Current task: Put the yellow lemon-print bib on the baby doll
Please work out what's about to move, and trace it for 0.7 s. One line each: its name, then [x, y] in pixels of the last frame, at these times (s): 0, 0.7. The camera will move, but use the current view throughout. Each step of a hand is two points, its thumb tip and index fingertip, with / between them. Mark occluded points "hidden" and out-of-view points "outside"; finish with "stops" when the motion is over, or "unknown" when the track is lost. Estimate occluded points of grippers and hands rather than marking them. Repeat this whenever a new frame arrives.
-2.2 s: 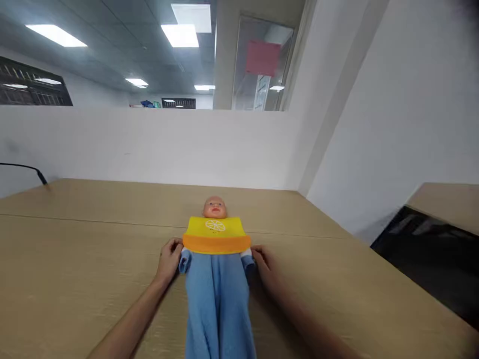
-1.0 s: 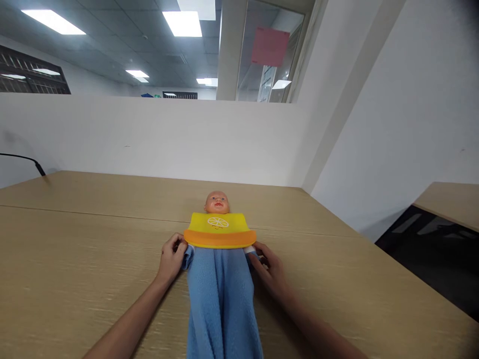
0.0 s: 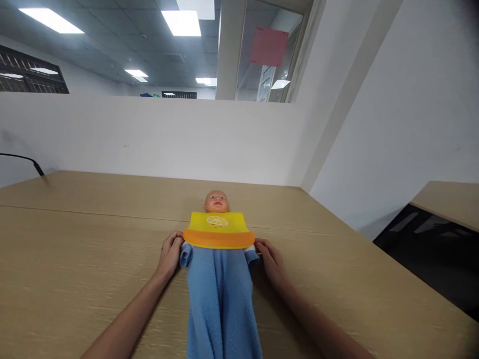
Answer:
left hand: [182, 239]/[186, 240] [187, 208]/[196, 212]

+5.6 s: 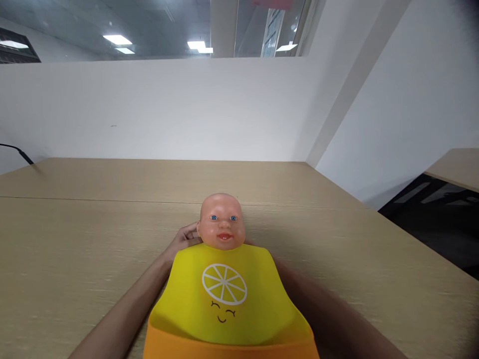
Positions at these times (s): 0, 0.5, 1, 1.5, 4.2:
yellow lemon-print bib: [226, 301] [227, 298] [227, 291] [227, 288] [358, 267]
left hand: [207, 241]/[208, 233] [206, 241]/[210, 232] [209, 243]/[213, 226] [193, 223]/[189, 212] [200, 240]/[206, 243]

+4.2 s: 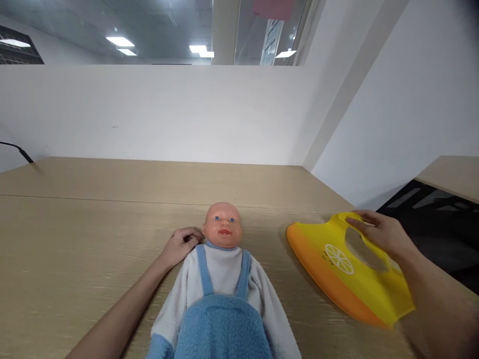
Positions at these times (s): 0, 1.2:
yellow lemon-print bib: [347, 267] [358, 266]
right hand: [347, 219]/[350, 215] [269, 236]/[265, 223]

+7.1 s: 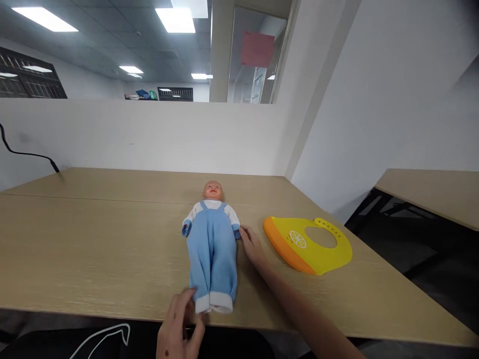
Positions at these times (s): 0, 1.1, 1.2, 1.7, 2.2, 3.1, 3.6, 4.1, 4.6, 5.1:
left hand: [199, 314]/[196, 293] [203, 304]/[208, 295] [204, 305]/[209, 296] [205, 321]/[199, 307] [202, 303]/[201, 304] [208, 306]/[207, 317] [208, 305]/[207, 306] [209, 317]/[210, 316] [210, 331]/[215, 335] [195, 310]/[207, 294]
right hand: [239, 230]/[237, 227] [238, 230]/[235, 228] [238, 230]/[235, 228] [239, 228]/[236, 228] [239, 228]/[235, 228] [239, 232]/[238, 228] [230, 314]/[231, 284] [226, 308]/[229, 287] [226, 311]/[226, 290] [237, 312]/[225, 302]

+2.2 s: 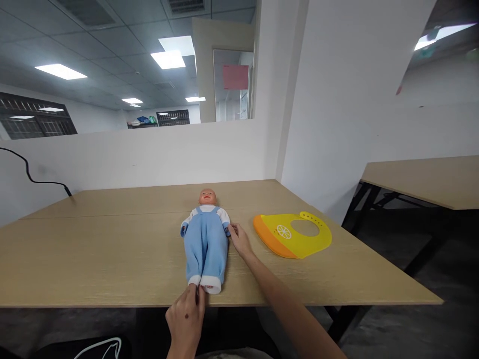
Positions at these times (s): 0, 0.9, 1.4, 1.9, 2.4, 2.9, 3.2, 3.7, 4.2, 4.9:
yellow lemon-print bib: [290, 234] [290, 234] [290, 234] [290, 234] [290, 234] [290, 234] [290, 234] [290, 234] [290, 234] [277, 225]
left hand: [198, 285]/[197, 287] [203, 287]/[202, 297] [201, 285]/[201, 287] [201, 290]/[203, 293] [202, 302]/[207, 306] [192, 290]/[201, 276] [191, 291]/[195, 286] [188, 235]/[190, 222] [187, 235]/[187, 223] [180, 227]/[181, 223]
right hand: [229, 225]/[227, 227] [229, 229]/[230, 227] [220, 292]/[220, 268] [218, 289]/[219, 271] [219, 291]/[216, 273] [226, 290]/[216, 282] [225, 294]/[219, 288] [302, 254]/[302, 253] [329, 249]/[328, 245] [295, 213]/[290, 211]

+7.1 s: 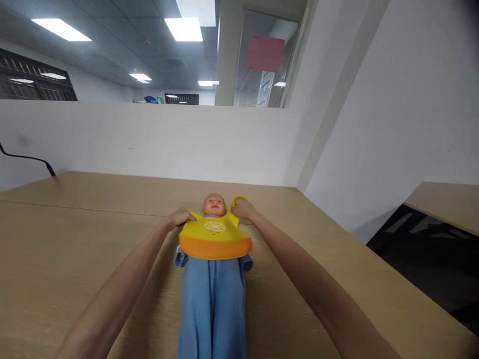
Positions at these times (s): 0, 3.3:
left hand: [195, 220]/[191, 220] [205, 212]/[208, 210]
right hand: [233, 209]/[234, 210] [224, 205]/[224, 209]

